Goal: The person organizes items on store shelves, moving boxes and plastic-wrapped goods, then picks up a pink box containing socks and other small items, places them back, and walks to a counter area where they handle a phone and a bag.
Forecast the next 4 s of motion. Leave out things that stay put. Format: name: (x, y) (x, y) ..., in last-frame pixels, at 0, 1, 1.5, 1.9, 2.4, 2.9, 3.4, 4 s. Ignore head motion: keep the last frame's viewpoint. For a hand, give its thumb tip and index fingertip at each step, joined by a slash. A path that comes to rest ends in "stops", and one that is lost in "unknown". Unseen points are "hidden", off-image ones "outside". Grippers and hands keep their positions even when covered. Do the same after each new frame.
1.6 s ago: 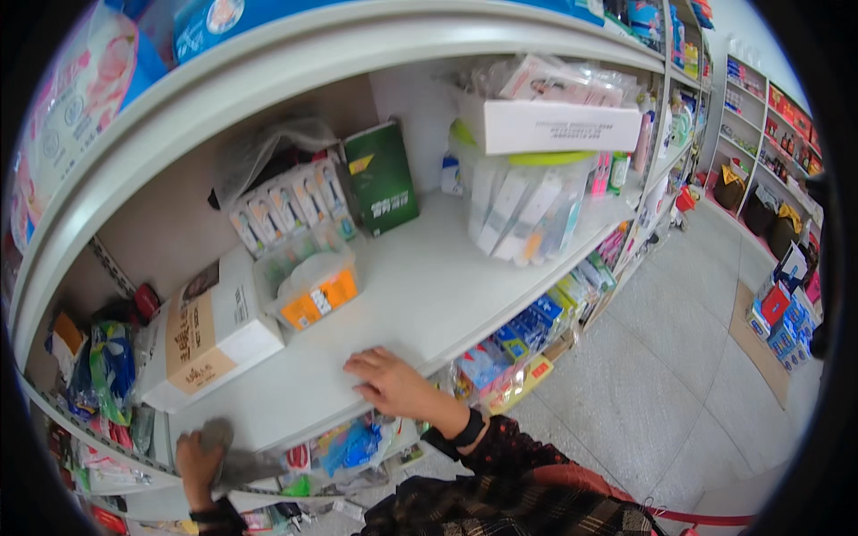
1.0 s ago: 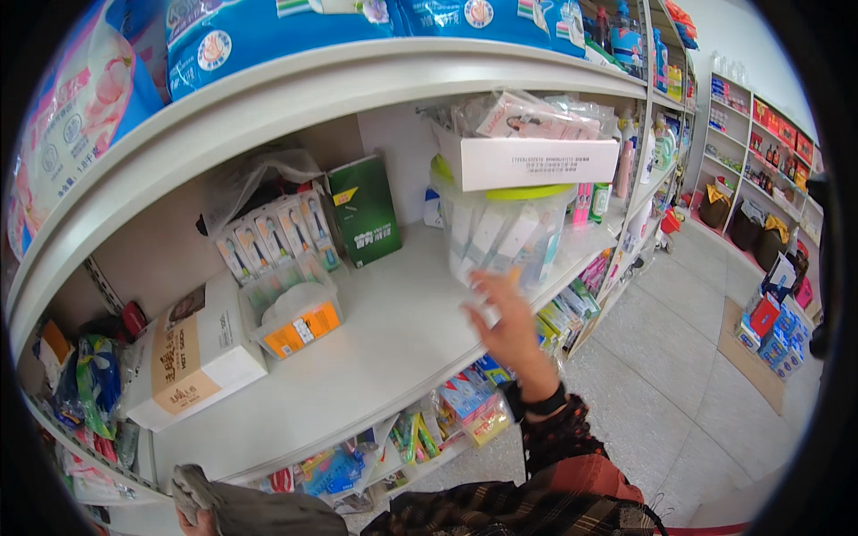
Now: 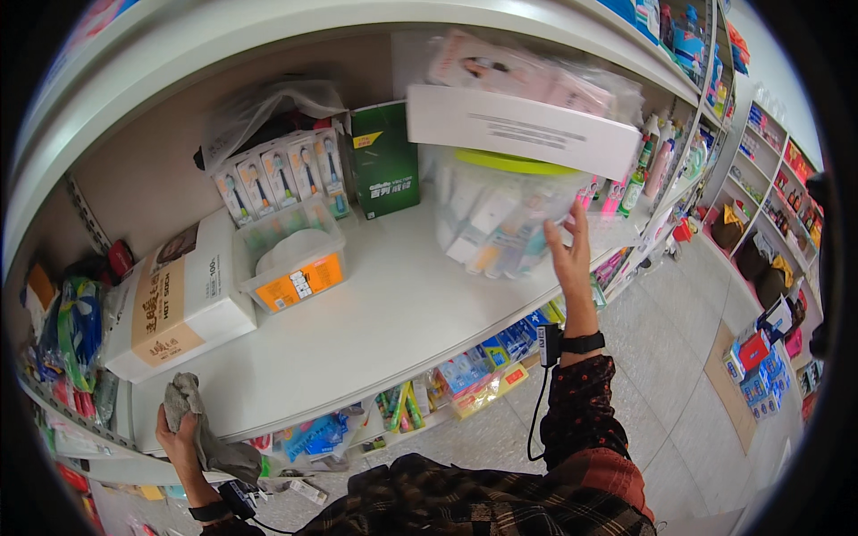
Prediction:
grey cleaning cloth: (198, 422) (197, 418) (172, 418) (311, 391) (208, 510) outside (203, 529) (193, 405)
clear plastic tub with green lid: (507, 212) (436, 194) stops
white cardboard tray of packets: (523, 118) (411, 98) stops
left hand: (187, 414)/(177, 397) (188, 406)/(178, 391) (164, 398)/(137, 384) (342, 391)/(337, 366) (209, 514)/(199, 495) outside outside (194, 534)/(189, 522)
right hand: (546, 225)/(575, 202) (476, 295)/(495, 255) (428, 396)/(424, 372) (404, 411)/(393, 392) (328, 465)/(301, 442) outside outside/(199, 503) (221, 423)/(197, 399)

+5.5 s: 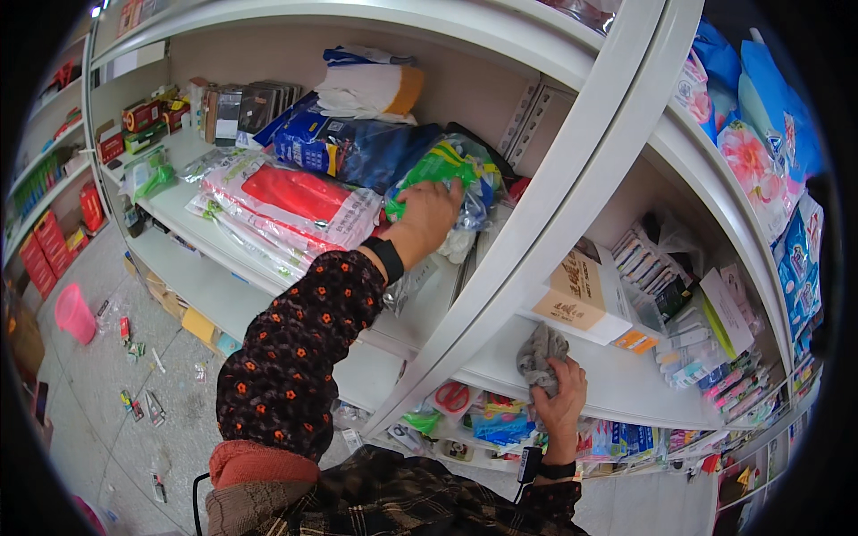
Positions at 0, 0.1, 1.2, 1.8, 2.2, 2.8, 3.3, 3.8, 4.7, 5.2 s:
grey cleaning cloth: (540, 356) (541, 355) (537, 359) (537, 359) (537, 359) (537, 359) (537, 359) (537, 359) (669, 412) (586, 497)
green and blue glove packet: (449, 177) (449, 176) (444, 241) (534, 117) (455, 173) (459, 175) (455, 183) (458, 195) stops
left hand: (436, 222)/(451, 184) (435, 207)/(448, 179) (441, 208)/(461, 192) (262, 200)/(265, 190) (285, 230)/(286, 218) (256, 276)/(257, 265) (261, 272)/(261, 261) (264, 260)/(266, 257) (290, 378)/(284, 373) (469, 375)/(462, 365)
right hand: (539, 388)/(551, 362) (540, 388)/(552, 362) (543, 266)/(544, 213) (580, 151)/(578, 125) (489, 216)/(472, 193) (450, 199)/(458, 159) (493, 196)/(494, 163) (517, 241)/(524, 202) (658, 416)/(666, 413) (591, 491)/(601, 479)

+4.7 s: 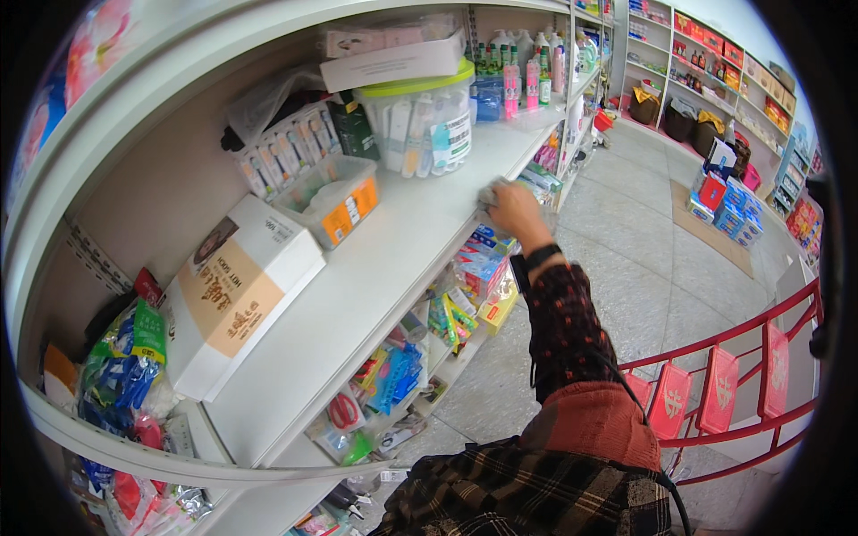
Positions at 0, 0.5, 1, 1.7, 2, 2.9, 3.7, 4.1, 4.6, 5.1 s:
grey cleaning cloth: (491, 201) (525, 348) (505, 340) (378, 462) (361, 493) (388, 470) (417, 515) outside (374, 525) (238, 381)
left hand: outside (267, 468)/(260, 462) (273, 530)/(270, 526) outside outside outside outside outside outside outside
right hand: (489, 214)/(494, 200) (524, 335)/(520, 312) (504, 327)/(497, 309) (374, 453)/(351, 443) (352, 481)/(333, 475) (372, 469)/(366, 463) (400, 518)/(394, 512) outside/(359, 535) (363, 523)/(347, 509) (236, 368)/(205, 354)

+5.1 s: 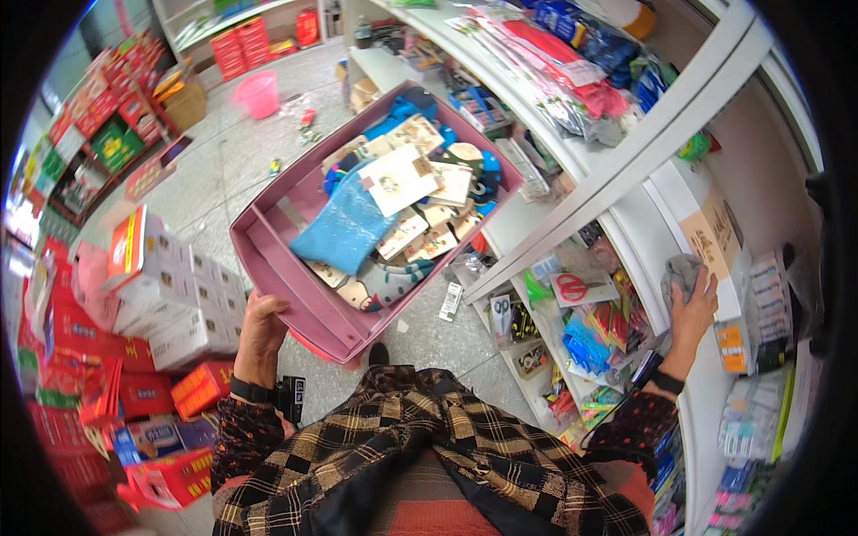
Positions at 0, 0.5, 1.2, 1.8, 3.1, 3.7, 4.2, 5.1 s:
grey cleaning cloth: (681, 281) (681, 310) stops
shallow pink box: (378, 218) (407, 238) (362, 237) (325, 221) (421, 216) (395, 183) (340, 161) (357, 184)
pink cardboard divider strip: (298, 281) (331, 270) (457, 148) (438, 271) hidden hidden hidden hidden
bunch of colourful socks with card tags: (399, 201) (436, 211) (387, 223) (350, 203) (434, 203) (404, 178) (350, 170) (373, 232)
left hand: (282, 301)/(287, 276) (312, 294)/(318, 269) (275, 288)/(284, 262) (245, 296)/(253, 269) (308, 202)/(311, 205) (331, 176)/(334, 178) (278, 150)/(286, 145) (329, 196)/(331, 183)
right hand: (689, 283)/(707, 263) (356, 314)/(373, 300) (424, 210)/(421, 201) (416, 249)/(436, 233) (465, 210)/(460, 203) (428, 163)/(429, 166) (350, 156)/(361, 168) (384, 240)/(390, 235)

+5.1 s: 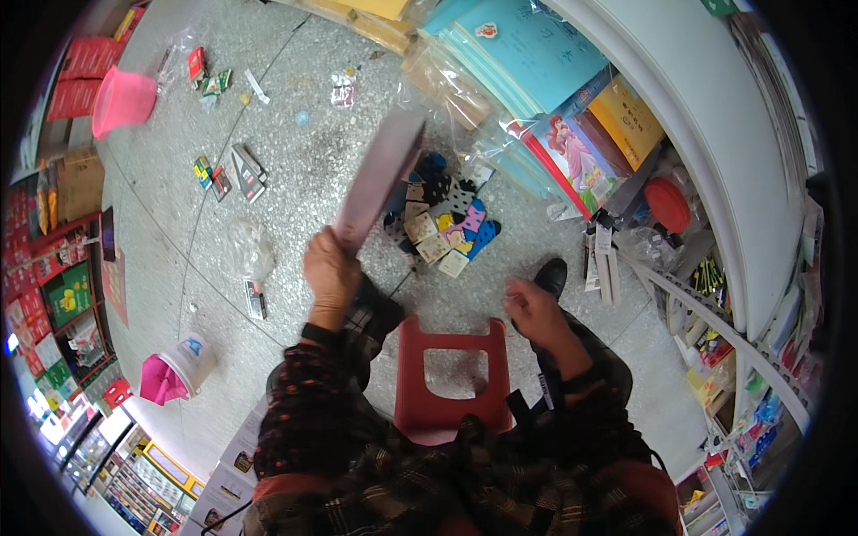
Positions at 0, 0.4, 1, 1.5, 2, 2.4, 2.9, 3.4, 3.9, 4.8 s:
shallow pink box: (379, 181) (327, 206) (238, 285) (329, 435) (319, 513) (239, 502) (315, 515) (224, 264) (246, 238) (228, 260)
pink cardboard divider strip: hidden hidden (251, 295) (376, 444) (364, 482) (326, 473) (299, 374) (288, 302) (299, 280) (261, 269)
left hand: (349, 256)/(336, 234) (316, 267)/(312, 246) (238, 386)/(233, 343) (286, 449)/(268, 399) (287, 484)/(248, 437) (267, 473)/(222, 428) (238, 448)/(201, 470) (258, 345)/(243, 319) (232, 296)/(235, 281) (207, 324)/(207, 315)
right hand: (506, 306)/(510, 282) (511, 298)/(512, 272) (495, 321)/(497, 267) (517, 468)/(567, 404) (430, 494)/outside outside (382, 528)/(274, 447) (365, 380)/(370, 327) (365, 238)/(362, 207) (450, 202)/(453, 205)

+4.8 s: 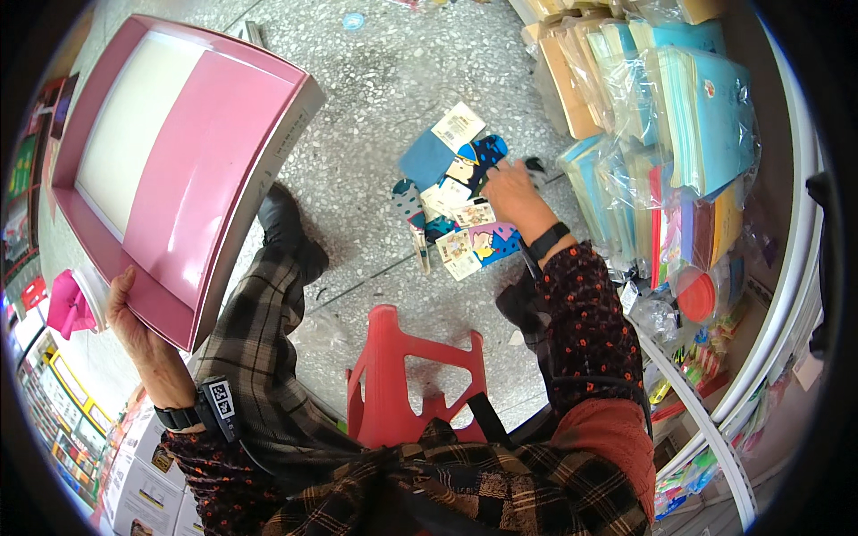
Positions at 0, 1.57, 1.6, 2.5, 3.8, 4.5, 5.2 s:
shallow pink box: (181, 174) (175, 125) (175, 127) (213, 116) (200, 141) (205, 144) (208, 128)
pink cardboard divider strip: (225, 201) (263, 176) (261, 179) (318, 260) (307, 303) (315, 317) (301, 266)
dark green polka-dot socks: hidden (607, 165) (616, 178) (117, 52) (86, 40) (106, 21) (117, 55)
grey dotted socks bunched with blue socks: (516, 170) (619, 291) (617, 313) (151, 43) (70, 119) (191, 95) hidden
left hand: (128, 272)/(130, 254) (161, 235)/(158, 206) (162, 235)/(160, 204) (212, 235)/(210, 191) (199, 274)/(197, 204) (206, 282)/(200, 205) (205, 253)/(205, 202)
right hand: (490, 195)/(490, 199) (678, 285)/(710, 171) (693, 305)/(730, 179) unknown

